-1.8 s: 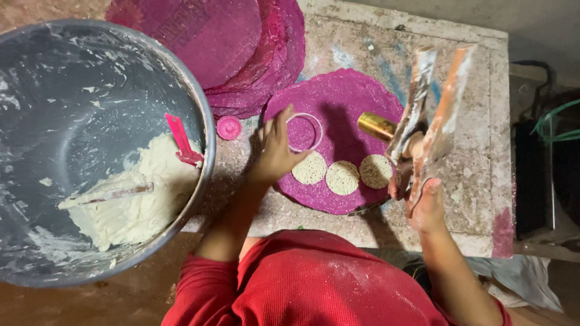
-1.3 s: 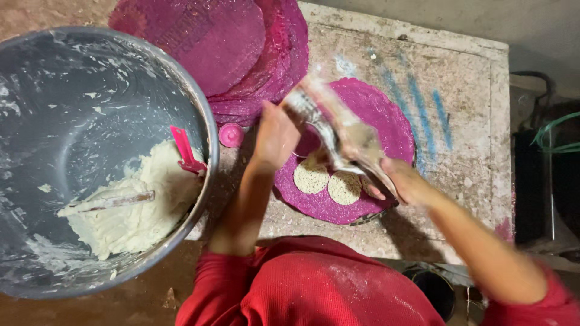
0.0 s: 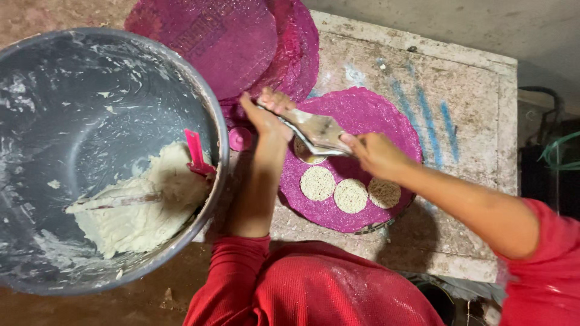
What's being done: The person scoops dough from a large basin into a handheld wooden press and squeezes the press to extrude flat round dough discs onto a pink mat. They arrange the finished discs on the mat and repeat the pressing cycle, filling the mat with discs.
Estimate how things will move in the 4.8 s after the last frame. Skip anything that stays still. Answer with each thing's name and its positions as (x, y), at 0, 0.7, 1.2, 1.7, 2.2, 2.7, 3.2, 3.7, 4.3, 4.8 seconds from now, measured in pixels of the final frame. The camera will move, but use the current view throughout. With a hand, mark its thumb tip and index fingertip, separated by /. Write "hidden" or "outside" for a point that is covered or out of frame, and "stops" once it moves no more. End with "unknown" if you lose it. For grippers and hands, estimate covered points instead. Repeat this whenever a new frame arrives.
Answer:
wooden press body with brass cylinder: (317, 149) (330, 135) (361, 114) (403, 141) (412, 146) (414, 147) (417, 150) (428, 150) (282, 288) (86, 251)
wooden press plunger: (321, 129) (335, 118) (376, 108) (423, 137) (431, 143) (433, 146) (436, 149) (450, 150) (322, 314) (181, 294)
thin white ring: (311, 148) (311, 148) (311, 148) (311, 148) (311, 148) (312, 146) (310, 145) (333, 117) (335, 106) (335, 106)
left hand: (240, 86)/(264, 98) (271, 84)/(297, 95) (287, 153)/(290, 133) (290, 173)/(289, 146) (292, 176)/(290, 149) (298, 169)/(297, 141) (322, 157)/(302, 122) (351, 144)/(339, 88) (295, 284)/(306, 266) (106, 269)/(114, 234)
right hand: (345, 133)/(357, 158) (359, 122)/(369, 151) (394, 129)/(376, 151) (430, 168)/(399, 176) (439, 176)/(408, 178) (440, 178)/(407, 184) (443, 184)/(409, 181) (442, 188)/(413, 191) (358, 320)/(352, 263) (205, 279)/(204, 247)

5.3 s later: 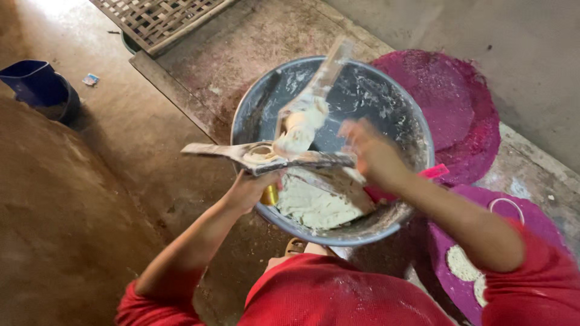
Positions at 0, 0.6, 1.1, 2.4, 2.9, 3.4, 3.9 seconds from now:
wooden press body with brass cylinder: (263, 158) (261, 154) (262, 152) (286, 168) (286, 150) (299, 155) (290, 155)
wooden press plunger: (304, 113) (282, 103) (282, 102) (332, 122) (310, 99) (324, 107) (307, 102)
dough-covered wooden spatula: (313, 181) (311, 187) (310, 192) (376, 136) (379, 149) (373, 146) (320, 173)
left hand: (284, 177)/(288, 171) (286, 160)/(276, 143) (287, 155)/(275, 136) (303, 187)/(312, 171) (309, 157)/(316, 147) (320, 164)/(320, 150) (302, 159)/(295, 131)
right hand: (343, 152)/(345, 136) (297, 153)/(293, 146) (320, 205)/(317, 200) (423, 162)/(409, 137) (390, 179)/(387, 157) (391, 176)/(390, 155) (344, 196)/(340, 176)

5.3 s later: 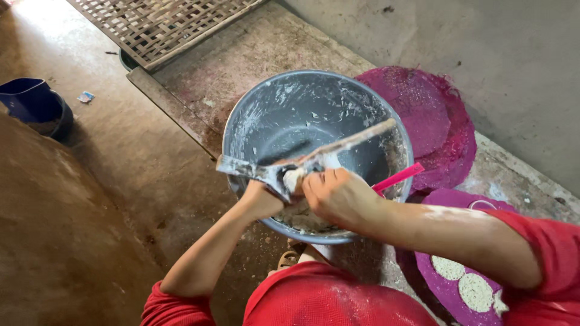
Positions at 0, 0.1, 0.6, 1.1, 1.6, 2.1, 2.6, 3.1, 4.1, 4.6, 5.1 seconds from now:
wooden press body with brass cylinder: (283, 179) (280, 180) (285, 176) (262, 159) (248, 138) (373, 232) (438, 292) outside outside (507, 303) (491, 279)
wooden press plunger: (323, 154) (320, 152) (322, 146) (277, 108) (253, 96) (469, 221) (489, 312) outside outside outside (539, 308)
thin white ring: (483, 211) (483, 211) (483, 211) (483, 211) (483, 211) (483, 211) (483, 211) (483, 211) (459, 251) (477, 255) (477, 255)
round pink mesh mat: (480, 258) (480, 258) (480, 258) (480, 258) (480, 258) (480, 258) (480, 258) (463, 263) (461, 278) (463, 276) (457, 283)
dough-covered wooden spatula: (301, 181) (305, 185) (301, 180) (290, 170) (288, 178) (292, 190) (296, 201) stops
left hand: (306, 194)/(304, 160) (302, 190)/(299, 167) (305, 185)/(306, 165) (276, 154)/(264, 133) (261, 128)/(246, 111) (381, 259)/(399, 229) (457, 325)/(471, 314) (469, 216)/(464, 204) (412, 262)/(425, 258) (425, 263)/(434, 249) (432, 230)/(431, 217)
right hand: (321, 190)/(321, 182) (334, 193)/(332, 185) (333, 187)/(328, 180) (314, 189)/(304, 171) (315, 198)/(306, 179) (497, 222)/(448, 172) outside/(513, 308) outside outside outside outside/(499, 325)

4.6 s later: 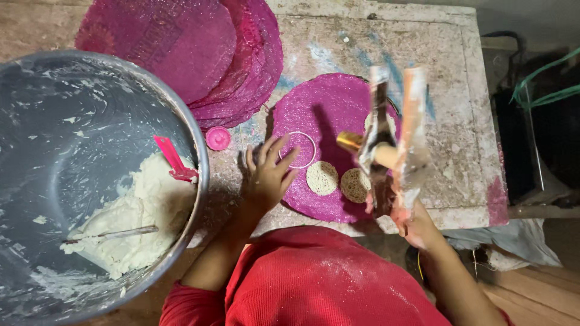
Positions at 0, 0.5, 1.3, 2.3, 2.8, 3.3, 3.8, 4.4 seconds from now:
wooden press body with brass cylinder: (370, 151) (347, 142) (331, 168) (307, 148) (317, 151) (306, 151) (389, 121) (336, 134)
wooden press plunger: (408, 161) (390, 140) (356, 144) (320, 132) (328, 130) (320, 135) (420, 126) (358, 124)
thin white ring: (297, 149) (297, 149) (297, 149) (297, 149) (297, 149) (297, 149) (306, 159) (304, 121)
left hand: (296, 168)/(295, 148) (290, 126)/(284, 111) (258, 94)/(291, 91) (246, 84)/(255, 90) (252, 86)/(260, 93) (246, 88)/(264, 86) (307, 179)/(300, 127) (276, 81)/(310, 68)
right hand: (399, 214)/(380, 181) (414, 191)/(375, 173) (384, 161)/(372, 193) (341, 149)/(348, 156) (348, 146)/(358, 161) (344, 152)/(340, 154) (436, 161)/(395, 155) (385, 141)/(372, 167)

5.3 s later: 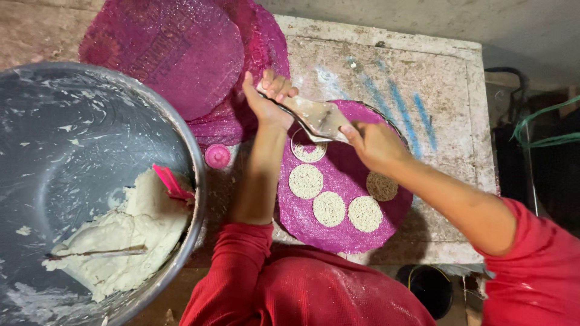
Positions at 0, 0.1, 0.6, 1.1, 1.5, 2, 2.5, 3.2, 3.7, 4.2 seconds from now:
wooden press body with brass cylinder: (314, 134) (308, 137) (353, 130) (267, 325) (42, 296) outside outside (21, 265) (76, 256) (81, 241)
wooden press plunger: (322, 118) (316, 121) (363, 109) outside (223, 318) outside outside outside (88, 204) (89, 185)
dough-covered wooden spatula: (96, 253) (96, 253) (96, 253) (96, 253) (84, 250) (69, 246) (62, 246) (49, 248) (31, 314) outside
left hand: (244, 68)/(264, 86) (238, 68)/(258, 86) (316, 117)/(317, 96) (269, 325)/(282, 300) (125, 322)/(124, 272) (5, 264)/outside outside (44, 250)/outside (110, 250)/(83, 221) (121, 237)/(84, 208)
right hand: (341, 125)/(350, 137) (334, 126)/(340, 138) (379, 137)/(384, 125) outside/(324, 278) (244, 287)/(235, 267) (106, 235)/(111, 216) (51, 230)/(57, 229) (108, 217)/(117, 211) (122, 256)/(93, 261) (85, 264)/(78, 262)

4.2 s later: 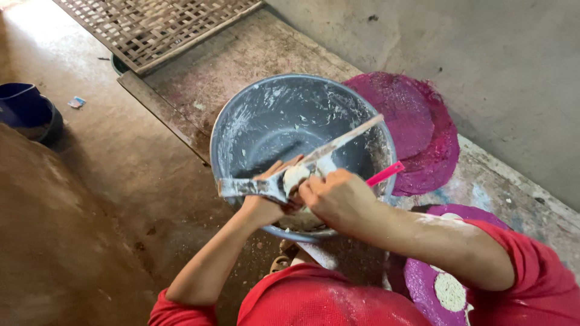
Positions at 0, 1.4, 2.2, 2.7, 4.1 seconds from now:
wooden press body with brass cylinder: (285, 184) (263, 153) (359, 241) (416, 299) (471, 234)
wooden press plunger: (320, 157) (260, 98) (477, 251) (473, 320) (499, 233)
dough-covered wooden spatula: (299, 186) (293, 154) (275, 177) (265, 190) (265, 190)
left hand: (305, 198)/(305, 167) (266, 148)/(258, 121) (374, 268)/(383, 240) outside/(442, 322) (462, 170)/(476, 185)
right hand: (320, 193)/(319, 189) (307, 171)/(303, 155) (490, 251)/(464, 193) outside/(501, 302) (507, 257)/(487, 273)

